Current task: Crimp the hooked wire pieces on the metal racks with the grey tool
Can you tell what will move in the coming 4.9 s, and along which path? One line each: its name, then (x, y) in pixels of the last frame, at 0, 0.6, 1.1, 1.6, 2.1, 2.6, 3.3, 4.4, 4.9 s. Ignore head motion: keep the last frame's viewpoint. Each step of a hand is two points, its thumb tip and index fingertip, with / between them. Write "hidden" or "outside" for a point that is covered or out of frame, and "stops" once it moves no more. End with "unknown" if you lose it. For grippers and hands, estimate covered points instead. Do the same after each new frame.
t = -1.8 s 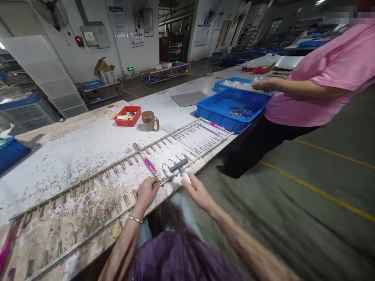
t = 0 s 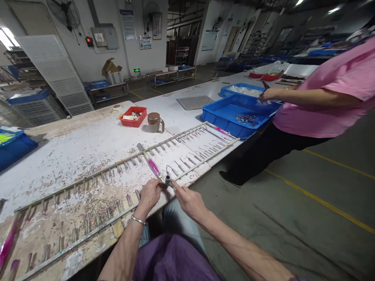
grey T-shaped metal hammer tool: (169, 182) (169, 180) (175, 174) (169, 182) (174, 177) (178, 174) (176, 175) (176, 180) (182, 176)
right hand: (178, 189)/(171, 180) (179, 190)/(171, 180) (180, 188)/(173, 175) (177, 188)/(171, 178) (180, 190)/(173, 178) (185, 186)/(180, 174) (181, 186)/(175, 176) (185, 189)/(178, 178) (186, 191)/(180, 179)

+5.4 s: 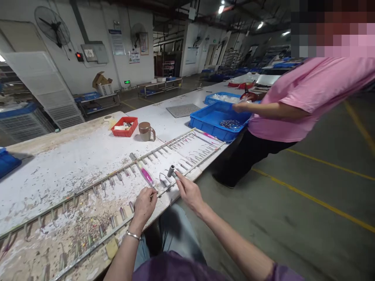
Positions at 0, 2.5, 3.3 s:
grey T-shaped metal hammer tool: (173, 173) (163, 177) (168, 177)
right hand: (176, 181)/(173, 173) (151, 215)/(156, 217) (175, 182)/(173, 182)

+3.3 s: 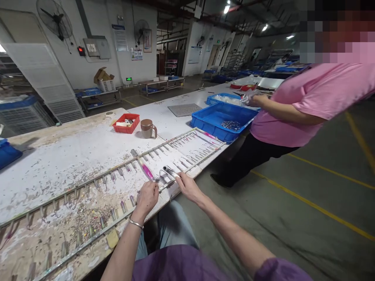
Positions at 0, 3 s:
grey T-shaped metal hammer tool: (170, 172) (163, 158)
long metal hook rack with magenta crossbars: (139, 174) (142, 165)
left hand: (156, 187)/(158, 189) (154, 182)/(152, 180)
right hand: (176, 177)/(175, 177) (165, 164)/(165, 158)

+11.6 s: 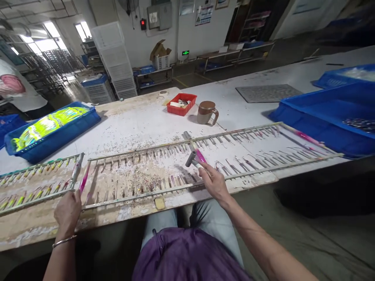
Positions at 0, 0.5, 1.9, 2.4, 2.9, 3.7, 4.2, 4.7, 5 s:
grey T-shaped metal hammer tool: (193, 161) (194, 169) (194, 175) (192, 173) (193, 174) (194, 176) (143, 162) (120, 157) (123, 159)
long metal hook rack with magenta crossbars: (187, 162) (198, 164) (195, 170) (197, 167) (200, 167) (198, 169) (194, 169) (189, 168) (189, 168)
left hand: (78, 190)/(77, 201) (89, 201)/(86, 213) (99, 185)/(107, 182) (108, 175)/(113, 175) (110, 172)/(113, 172) (114, 169)/(113, 169) (113, 173)/(115, 172) stops
right hand: (200, 168)/(197, 163) (199, 178)/(194, 171) (197, 183)/(196, 174) (196, 181)/(193, 174) unknown

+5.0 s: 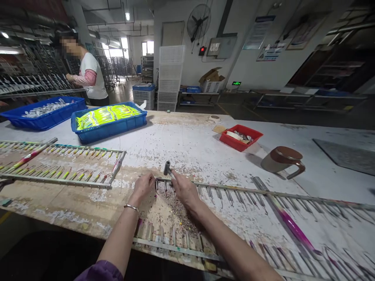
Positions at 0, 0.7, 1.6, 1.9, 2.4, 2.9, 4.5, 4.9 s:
grey T-shaped metal hammer tool: (169, 170) (169, 166) (167, 166) (168, 166) (165, 177) (167, 168) (161, 177) (163, 170)

